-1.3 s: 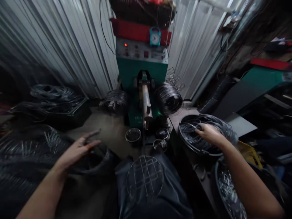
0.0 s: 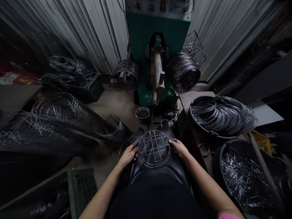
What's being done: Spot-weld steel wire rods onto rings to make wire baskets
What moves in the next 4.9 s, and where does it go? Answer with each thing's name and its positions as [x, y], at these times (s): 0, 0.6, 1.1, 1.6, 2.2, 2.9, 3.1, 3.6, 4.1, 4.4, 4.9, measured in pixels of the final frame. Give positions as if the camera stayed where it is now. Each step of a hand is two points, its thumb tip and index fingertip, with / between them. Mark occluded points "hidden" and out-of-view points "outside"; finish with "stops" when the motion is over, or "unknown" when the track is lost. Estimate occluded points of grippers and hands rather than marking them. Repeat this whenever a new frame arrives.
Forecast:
large steel wire ring: [131, 155] [130, 153] [128, 153] [130, 153] [131, 153] [132, 152] [133, 152] [132, 149] [113, 131] [137, 129] [151, 136]
bunch of short steel rods: hidden hidden hidden hidden [175, 135] [171, 142] [172, 141] [173, 139] [181, 138] [171, 141] hidden
left hand: [140, 146]/[139, 140] [140, 147]/[138, 141] [148, 164]/[137, 142] [147, 165]/[140, 143] [135, 143]/[134, 139] unknown
right hand: [168, 140]/[170, 142] [167, 142]/[165, 138] [167, 146]/[165, 139] [167, 146]/[165, 140] [171, 133]/[170, 133] [167, 140]/[165, 137] [167, 141]/[165, 138] [168, 139]/[166, 135] [175, 135]/[173, 132] [162, 139]/[160, 136] unknown

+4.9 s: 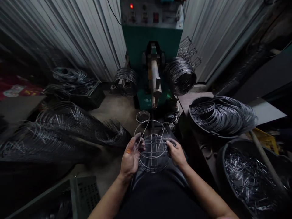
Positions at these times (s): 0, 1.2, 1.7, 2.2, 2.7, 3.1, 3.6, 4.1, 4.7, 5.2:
round wire grid basket: [153, 153] [153, 151] [153, 152] [154, 150] [150, 156] [142, 129] [155, 126] [157, 125] [158, 124] [156, 119]
large steel wire ring: [151, 139] [153, 152] [153, 153] [154, 152] hidden hidden hidden hidden hidden hidden
bunch of short steel rods: hidden [171, 147] [176, 140] [176, 134] [184, 138] [180, 144] [163, 127] [164, 127] [162, 128] [160, 123]
left hand: [137, 137]/[139, 134] [146, 154]/[142, 140] [146, 158]/[140, 138] [161, 132]/[158, 133] [151, 142]/[151, 137] [142, 137]/[139, 121] [154, 133]/[153, 121] [155, 131]/[155, 119] [154, 130]/[154, 118] [152, 124]/[152, 112]

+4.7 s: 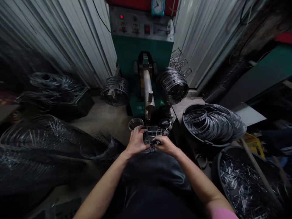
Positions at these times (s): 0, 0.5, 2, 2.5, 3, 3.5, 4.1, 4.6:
round wire grid basket: [152, 139] [149, 133] [148, 123] [145, 123] [147, 131] [150, 137] [150, 142] [151, 142]
bunch of short steel rods: [156, 142] [154, 136] [163, 123] [177, 147] [181, 154] [171, 150] [158, 142] [158, 145]
left hand: [148, 144]/[147, 131] [145, 137]/[145, 125] [147, 122]/[143, 112] [142, 127]/[133, 116] [142, 139]/[134, 125] [147, 147]/[139, 128] [148, 147]/[147, 135] [149, 146]/[146, 135]
right hand: [154, 145]/[151, 144] [151, 138]/[148, 137] [160, 123]/[160, 120] [177, 140]/[178, 140] [180, 146]/[179, 144] [168, 153]/[165, 148] [156, 144]/[153, 143] [154, 147]/[151, 144]

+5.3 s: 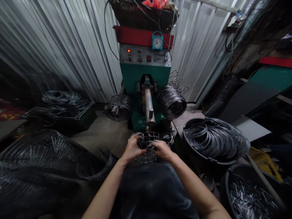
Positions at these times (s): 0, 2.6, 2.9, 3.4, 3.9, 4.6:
round wire grid basket: [149, 146] [144, 137] [142, 142] [149, 157] [151, 154] [149, 146]
bunch of short steel rods: [154, 147] [174, 179] [170, 172] [156, 157] [156, 161] [153, 146]
left hand: [145, 149]/[143, 140] [141, 146]/[131, 133] [139, 148]/[129, 136] [146, 165]/[145, 147] [146, 161]/[145, 147] [146, 147]/[145, 136]
right hand: [152, 150]/[148, 148] [171, 177]/[168, 176] [168, 171]/[164, 170] [154, 159]/[151, 156] [153, 162]/[149, 160] [151, 148]/[147, 147]

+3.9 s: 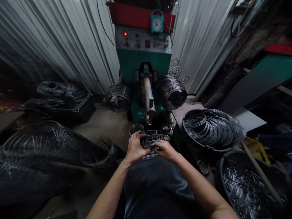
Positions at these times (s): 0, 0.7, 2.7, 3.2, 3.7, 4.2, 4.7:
round wire grid basket: [151, 142] [149, 134] [143, 137] [150, 143] [153, 145] [150, 141] [149, 137]
bunch of short steel rods: [156, 148] [154, 135] [162, 147] [156, 142] [157, 149] [155, 144] [153, 139]
left hand: [147, 149]/[146, 135] [147, 136]/[145, 126] [141, 146]/[130, 132] [149, 148]/[144, 132] [150, 151]/[146, 132] [147, 146]/[144, 128] [146, 142]/[143, 126]
right hand: [153, 149]/[149, 147] [152, 136]/[148, 136] [160, 152]/[157, 148] [153, 143]/[153, 142] [155, 152]/[150, 149] [152, 146]/[149, 146] [151, 142]/[148, 141]

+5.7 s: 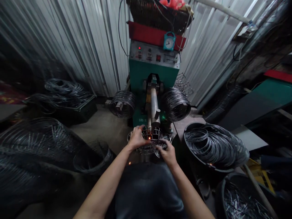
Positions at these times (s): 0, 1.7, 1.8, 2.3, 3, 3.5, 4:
round wire grid basket: [151, 138] [146, 136] [146, 136] [147, 136] [148, 153] [150, 158] [151, 160]
bunch of short steel rods: [162, 147] [178, 170] [176, 173] [179, 175] [173, 173] [159, 155] [158, 163]
left hand: [150, 141]/[145, 126] [141, 141]/[135, 126] [141, 141]/[135, 128] [142, 140]/[138, 127] [144, 160]/[141, 140] [148, 164]/[148, 142] [148, 165]/[148, 143]
right hand: [157, 145]/[157, 141] [175, 164]/[176, 164] [176, 165]/[176, 166] [179, 165]/[180, 166] [168, 172]/[166, 169] [157, 158]/[155, 154] [155, 168]/[151, 162]

